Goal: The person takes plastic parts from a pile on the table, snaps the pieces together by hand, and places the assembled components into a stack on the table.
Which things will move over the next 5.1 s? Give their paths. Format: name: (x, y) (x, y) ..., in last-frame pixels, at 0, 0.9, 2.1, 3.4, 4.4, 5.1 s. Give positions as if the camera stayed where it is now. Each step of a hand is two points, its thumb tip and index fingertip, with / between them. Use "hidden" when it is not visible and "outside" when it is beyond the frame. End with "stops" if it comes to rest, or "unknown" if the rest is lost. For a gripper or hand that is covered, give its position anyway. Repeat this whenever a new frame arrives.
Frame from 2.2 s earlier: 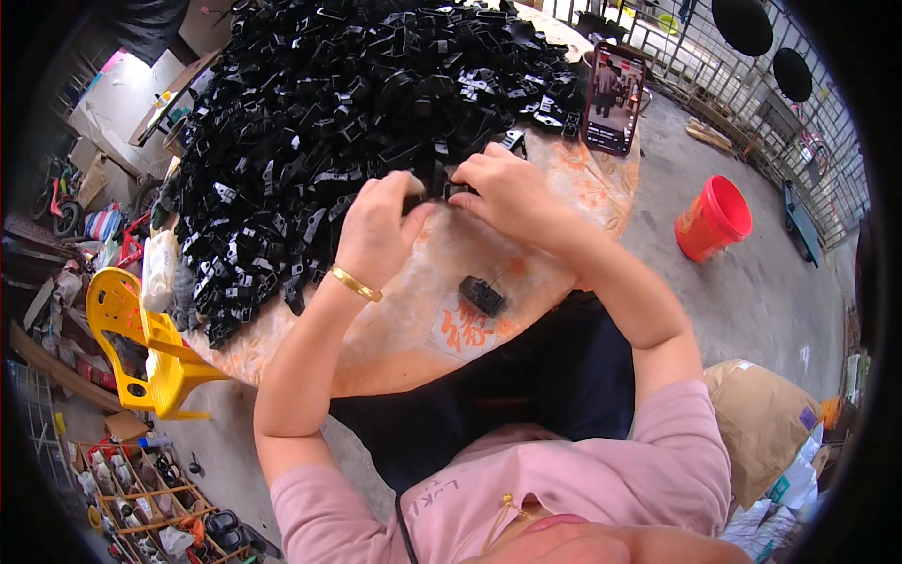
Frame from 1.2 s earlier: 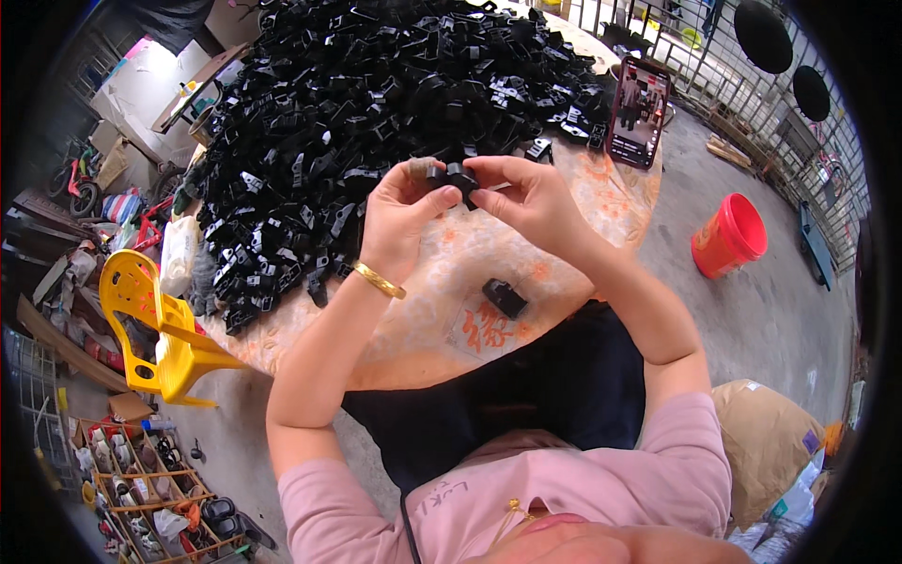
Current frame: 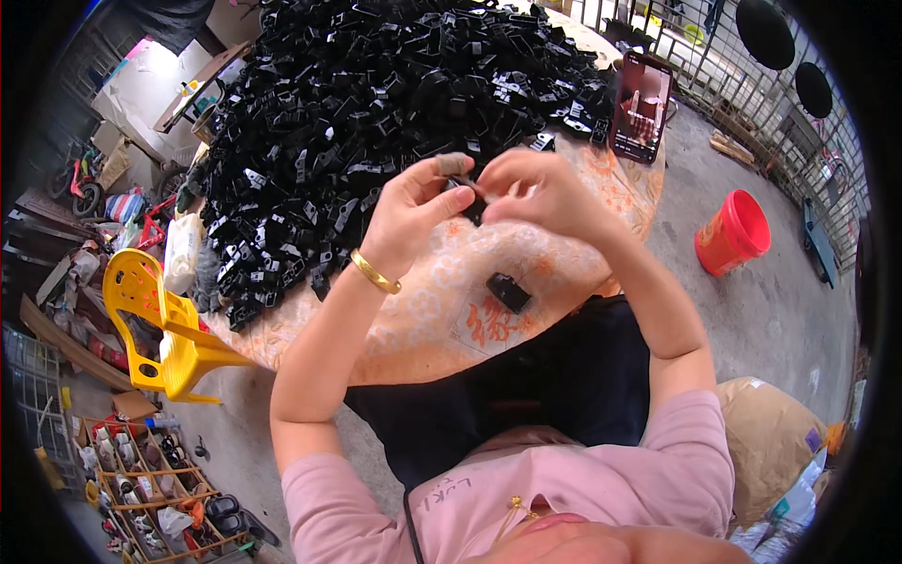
black plastic clip housing: (472, 200) (464, 278) stops
black plastic clip: hidden (482, 176) (477, 184) (537, 280) stops
left hand: (463, 193)/(462, 158) (483, 189)/(475, 149) (478, 205)/(477, 172) (528, 286)/(537, 241) (456, 185)/(465, 170) (469, 196)/(443, 147)
right hand: (486, 214)/(485, 191) (492, 185)/(488, 154) (496, 192)/(490, 163) (491, 231)/(465, 213) (498, 182)/(481, 151) (488, 180)/(475, 170)

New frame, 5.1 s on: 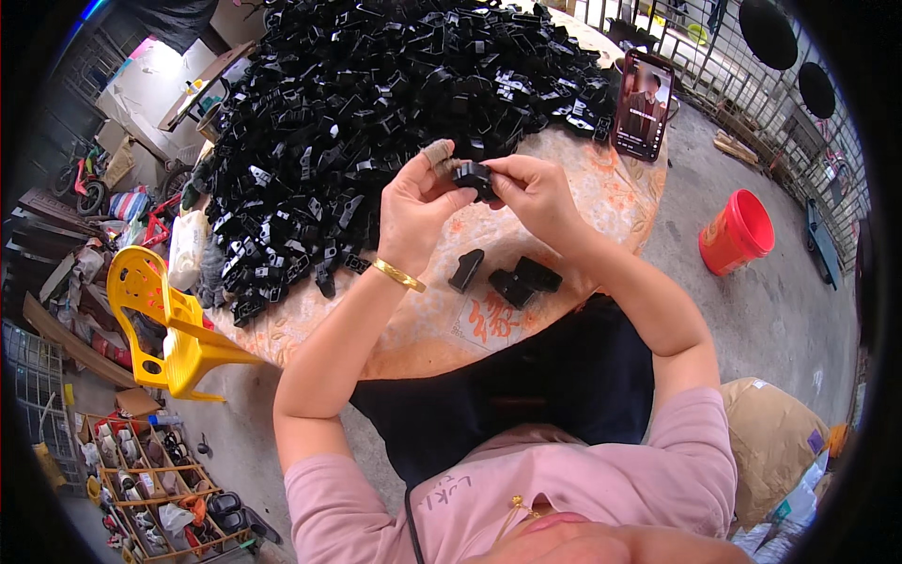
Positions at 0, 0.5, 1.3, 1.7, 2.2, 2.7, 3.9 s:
black plastic clip housing: (478, 179) (464, 180) (499, 249) stops
black plastic clip housing: hidden hidden hidden (422, 136) (411, 142) (409, 141) (463, 258)
black plastic clip insert: hidden hidden hidden (411, 186) (389, 150) (395, 141) hidden
left hand: (471, 193)/(446, 144) (457, 181)/(445, 133) (466, 231)/(458, 200) (417, 197)/(416, 179) (389, 153)/(395, 131) (409, 154)/(395, 124) (448, 192)/(435, 176)
right hand: (490, 178)/(477, 167) (468, 203)/(455, 172) (450, 160)/(428, 134) (435, 141)/(424, 112) (423, 158)/(414, 133) (427, 164)/(424, 136) (469, 97)/(460, 75)

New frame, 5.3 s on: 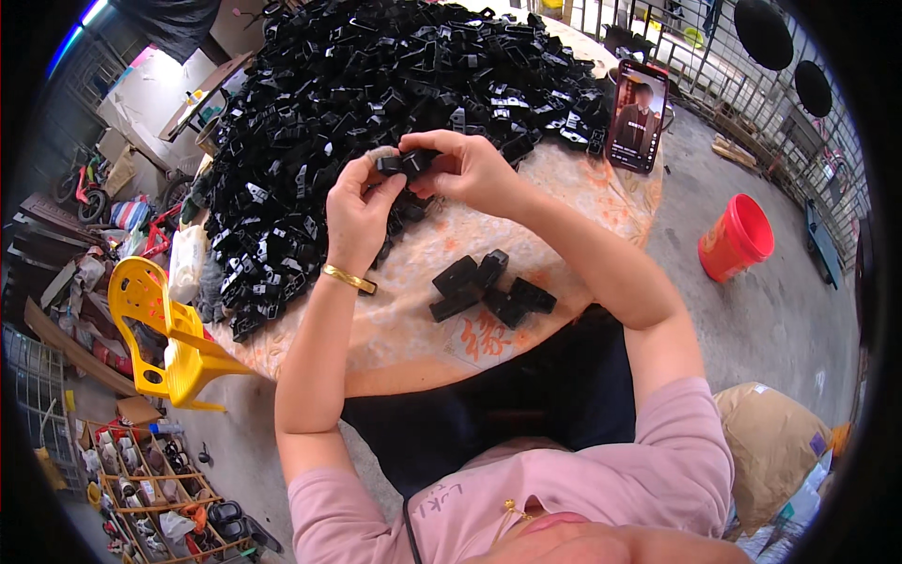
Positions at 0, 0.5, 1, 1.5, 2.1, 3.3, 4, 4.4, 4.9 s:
black plastic clip housing: (417, 162) (408, 157) (406, 162) (407, 172) (476, 266) (476, 266) (476, 266) (476, 266) hidden
black plastic clip: hidden hidden hidden hidden hidden (399, 163) (394, 166) (392, 175) (467, 237)
left hand: (401, 181)/(394, 156) (401, 176)/(401, 155) (404, 179)/(398, 152) (406, 177)/(383, 140) (427, 220)/(427, 197) (394, 170)/(399, 159) (403, 174)/(397, 150) (408, 175)/(386, 141) (445, 203)/(449, 170)
right hand: (417, 178)/(402, 140) (421, 170)/(403, 137) (421, 175)/(410, 144) (410, 197)/(406, 157) (468, 131)/(442, 113) (419, 175)/(417, 145) (421, 180)/(411, 148) (418, 189)/(411, 162) (476, 162)/(465, 132)

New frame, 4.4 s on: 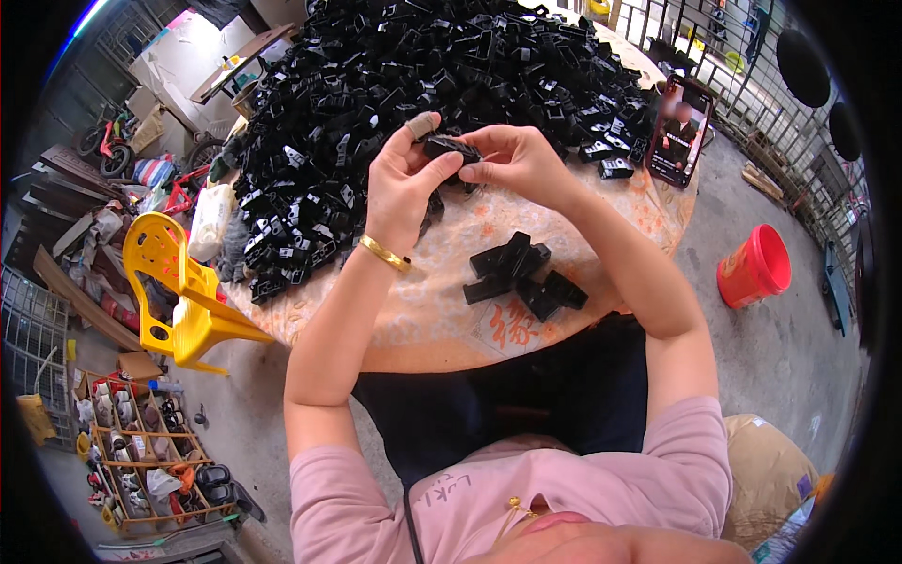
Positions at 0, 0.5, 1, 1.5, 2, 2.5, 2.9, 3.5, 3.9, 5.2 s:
black plastic clip: (451, 149) (522, 218) stops
black plastic clip housing: hidden hidden (501, 118) (466, 140) (461, 144) (464, 148) (461, 154) (523, 239) stops
black plastic clip insert: hidden hidden (472, 149) (449, 140) (441, 142) (446, 144) (449, 144) hidden hidden hidden
black plastic clip: hidden hidden hidden hidden hidden hidden hidden hidden (531, 144) (449, 129)
black plastic clip insert: hidden hidden hidden hidden hidden hidden hidden hidden (509, 194) (468, 247)
left hand: (458, 155)/(437, 120) (488, 189)/(496, 157) (482, 160)/(471, 145) (468, 153)/(449, 138) (463, 155)/(445, 133) (463, 161)/(441, 121) (459, 158)/(440, 115) (486, 194)/(475, 163) (506, 204)/(513, 178) (442, 139)/(442, 128)
right hand: (465, 171)/(459, 144) (521, 154)/(513, 123) (491, 125)/(495, 107) (473, 152)/(459, 120) (472, 164)/(465, 126) (469, 162)/(464, 120) (478, 163)/(481, 155) (537, 191)/(537, 169) (547, 131)/(529, 122) (468, 141)/(461, 117)

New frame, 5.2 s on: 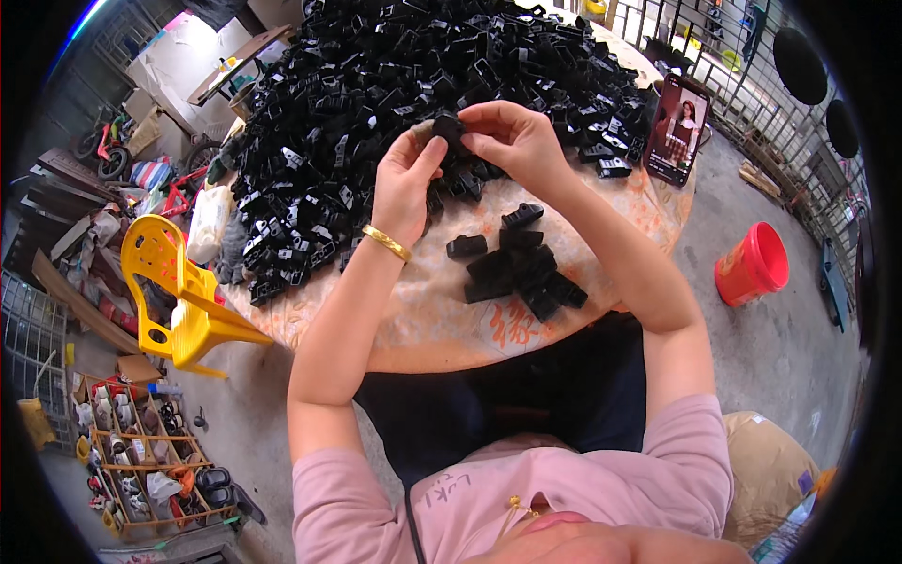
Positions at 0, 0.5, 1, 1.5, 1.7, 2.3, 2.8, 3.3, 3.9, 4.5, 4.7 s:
black plastic clip: (448, 130) (439, 141) (507, 194) (558, 239) stops
black plastic clip insert: (467, 247) (467, 247) (468, 242) (469, 237) (457, 191) (438, 137) (435, 136) (453, 158) hidden hidden hidden
black plastic clip housing: hidden hidden hidden (482, 115) (462, 136) (454, 139) (451, 139) (464, 165) (498, 263) hidden hidden
black plastic clip housing: hidden hidden hidden hidden hidden hidden hidden hidden (534, 115) (459, 144) (452, 141)
left hand: (440, 139)/(441, 129) (457, 147)/(447, 124) (533, 280)/(537, 223) (472, 254)/(471, 238) (457, 196)/(461, 173) (442, 150)/(434, 125) (441, 152)/(426, 122) (474, 173)/(460, 125) (469, 196)/(482, 179) (434, 140)/(444, 132) (444, 147)/(445, 135)
right hand: (466, 141)/(459, 117) (453, 167)/(448, 123) (535, 100)/(564, 97) (494, 132)/(488, 103) (476, 152)/(464, 120) (462, 155)/(456, 127) (459, 163)/(456, 129) (484, 192)/(465, 165) (534, 123)/(536, 101) (465, 158)/(456, 128) (460, 156)/(454, 122)

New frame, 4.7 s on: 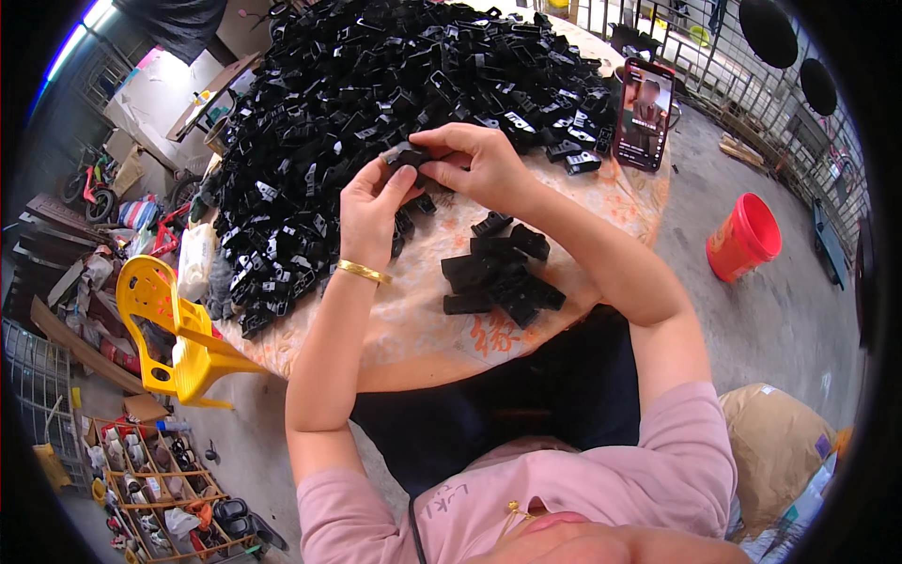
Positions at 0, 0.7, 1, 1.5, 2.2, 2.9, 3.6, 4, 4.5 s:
black plastic clip housing: (413, 158) (415, 173) (446, 204) (490, 253) (490, 253) (490, 253) hidden hidden hidden
black plastic clip housing: hidden hidden hidden (479, 123) (424, 160) (418, 165) (533, 225) stops
black plastic clip housing: hidden hidden hidden hidden hidden hidden hidden (479, 116) (441, 143)
black plastic clip insert: hidden hidden hidden hidden hidden hidden hidden (477, 157) (418, 157)
left hand: (407, 165)/(407, 152) (430, 181)/(417, 149) (490, 249)/(494, 217) (429, 216)/(436, 191) (415, 167)/(409, 152) (418, 167)/(400, 141) (489, 185)/(484, 169) (480, 193)/(484, 180) (405, 155)/(416, 142)
right hand: (423, 171)/(414, 139) (428, 185)/(428, 171) (496, 113)/(497, 100) (483, 125)/(474, 109) (432, 177)/(428, 149) (419, 196)/(420, 165) (492, 151)/(482, 132) (483, 128)/(473, 103) (447, 160)/(427, 131)

